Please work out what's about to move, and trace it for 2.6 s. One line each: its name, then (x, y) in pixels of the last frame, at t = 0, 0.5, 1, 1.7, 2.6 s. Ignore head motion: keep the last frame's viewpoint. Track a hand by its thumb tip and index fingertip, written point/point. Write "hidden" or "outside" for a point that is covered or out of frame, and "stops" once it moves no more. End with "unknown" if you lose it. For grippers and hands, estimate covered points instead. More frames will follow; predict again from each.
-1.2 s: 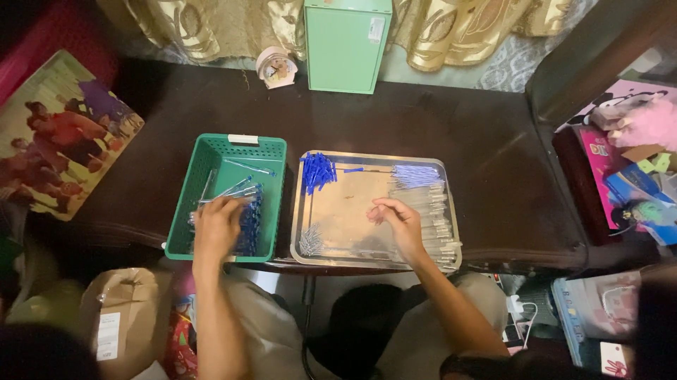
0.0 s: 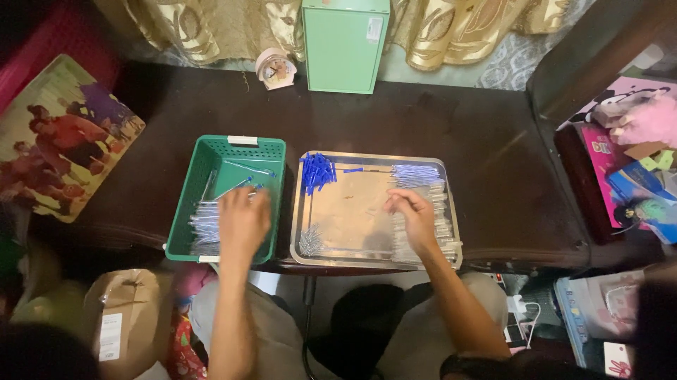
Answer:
clear pen barrel: hidden hidden hidden (420, 208) (396, 209)
left hand: (264, 204)/(266, 196) (410, 229)/(412, 217) (429, 230)/(422, 223) (432, 228)/(429, 223) (364, 222)/(388, 206)
right hand: (395, 196)/(388, 191) (430, 185)/(426, 177) (429, 189)/(424, 181) (427, 189)/(422, 182) (415, 198)/(410, 189)

